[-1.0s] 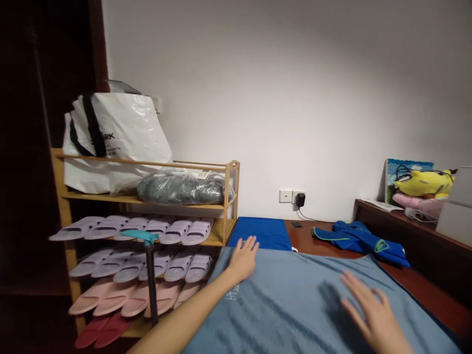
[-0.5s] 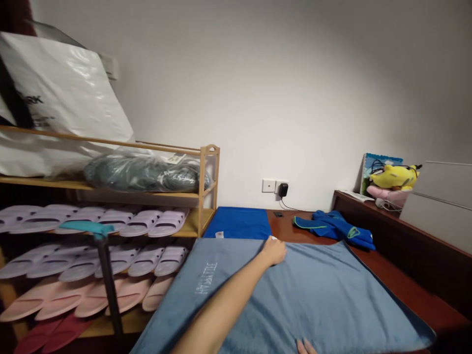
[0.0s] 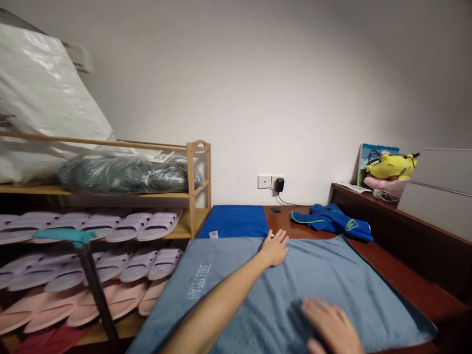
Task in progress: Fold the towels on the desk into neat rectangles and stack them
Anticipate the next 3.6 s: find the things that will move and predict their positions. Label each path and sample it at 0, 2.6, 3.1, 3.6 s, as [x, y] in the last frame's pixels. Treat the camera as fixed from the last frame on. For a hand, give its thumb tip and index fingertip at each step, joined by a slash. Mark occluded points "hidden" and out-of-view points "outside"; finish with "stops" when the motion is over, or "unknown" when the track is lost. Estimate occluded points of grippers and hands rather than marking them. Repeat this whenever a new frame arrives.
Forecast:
grey-blue towel with HAPPY LIFE lettering: [284, 293] [286, 297] [293, 297] [329, 250]
left hand: [292, 250]/[292, 238] [280, 238]/[278, 232] [284, 208]/[280, 209] [238, 147]/[239, 136]

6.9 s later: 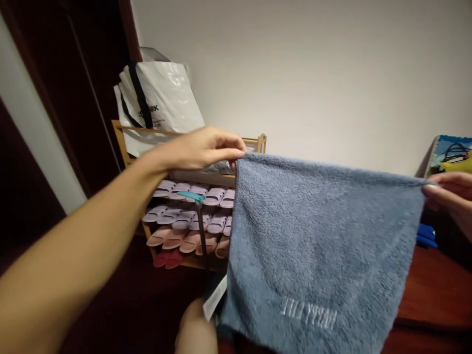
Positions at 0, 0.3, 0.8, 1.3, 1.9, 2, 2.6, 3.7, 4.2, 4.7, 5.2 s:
grey-blue towel with HAPPY LIFE lettering: [321, 251] [300, 262] [292, 232] [291, 223] [292, 208] [292, 208] [287, 219] [289, 213] stops
bright blue towel with green trim: [426, 237] [426, 237] [426, 237] [426, 237] [426, 237] [426, 237] [426, 237] [426, 237] [426, 237] [426, 237] [424, 198]
left hand: [241, 159]/[243, 160] [258, 196]/[258, 201] [259, 198]/[259, 202] [264, 173]/[265, 177] unknown
right hand: [415, 193]/[414, 184] [339, 204]/[344, 208] [327, 211]/[330, 213] [326, 185]/[328, 185] [320, 170]/[325, 170] [319, 171]/[323, 170] [300, 207]/[302, 203] [302, 225]/[301, 217] [358, 225]/[359, 224] [343, 218]/[344, 212] [372, 222]/[376, 212]

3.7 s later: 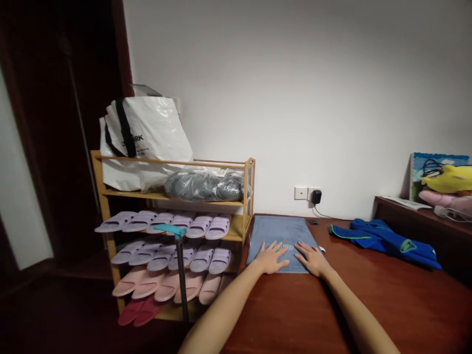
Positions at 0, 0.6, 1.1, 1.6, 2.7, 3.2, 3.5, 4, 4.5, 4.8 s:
bright blue towel with green trim: [383, 243] [383, 243] [383, 243] [385, 249] [390, 231] [383, 253] [379, 267] [381, 250] [363, 282] [348, 301]
left hand: [290, 264]/[289, 249] [285, 250]/[285, 242] [282, 248]/[281, 242] [280, 249]/[280, 243] [277, 255]/[281, 259] [279, 255]/[283, 259] [280, 257]/[283, 261] [291, 260]/[294, 265] [294, 263]/[297, 268] [333, 298]/[332, 277]
right hand: [299, 256]/[297, 246] [360, 251]/[360, 249] [343, 243]/[343, 235] [373, 248]/[375, 235] [400, 204]/[398, 202] unknown

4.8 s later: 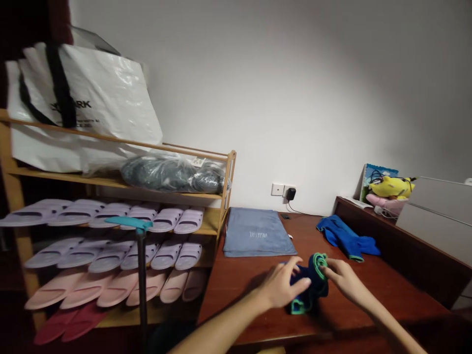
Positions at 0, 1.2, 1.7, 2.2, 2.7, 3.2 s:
bright blue towel with green trim: [310, 282] [287, 262] [301, 276] [300, 267] [318, 294] [316, 266]
left hand: [304, 280]/[304, 263] [270, 214]/[270, 220] [279, 237]/[275, 231] [290, 273]/[292, 260] [284, 289]/[289, 287] [304, 333]/[290, 312]
right hand: [319, 265]/[323, 276] [315, 240]/[311, 237] [321, 228]/[314, 215] [316, 212]/[314, 196] [309, 222]/[304, 214] [341, 211]/[331, 200]

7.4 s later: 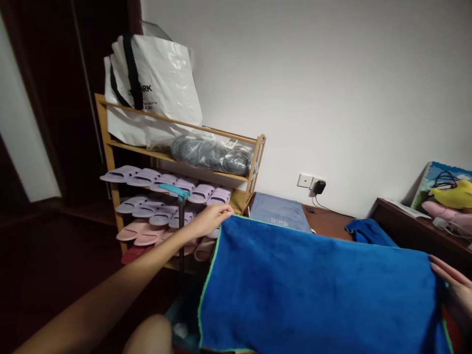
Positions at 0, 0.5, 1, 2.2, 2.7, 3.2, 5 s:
bright blue towel with green trim: [321, 293] [299, 269] [294, 263] [312, 285] [310, 285] [299, 276] [308, 258]
left hand: [235, 214]/[233, 218] [242, 207]/[241, 212] [242, 207]/[241, 209] [236, 299]/[253, 272] [226, 302]/[243, 280] [245, 221]/[240, 229] [266, 242]/[269, 228]

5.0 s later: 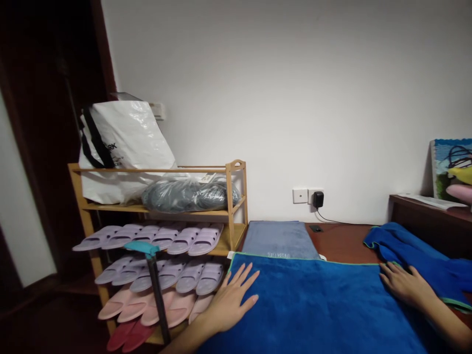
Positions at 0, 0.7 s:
right hand: [375, 273]/[372, 262] [293, 259]/[297, 258]

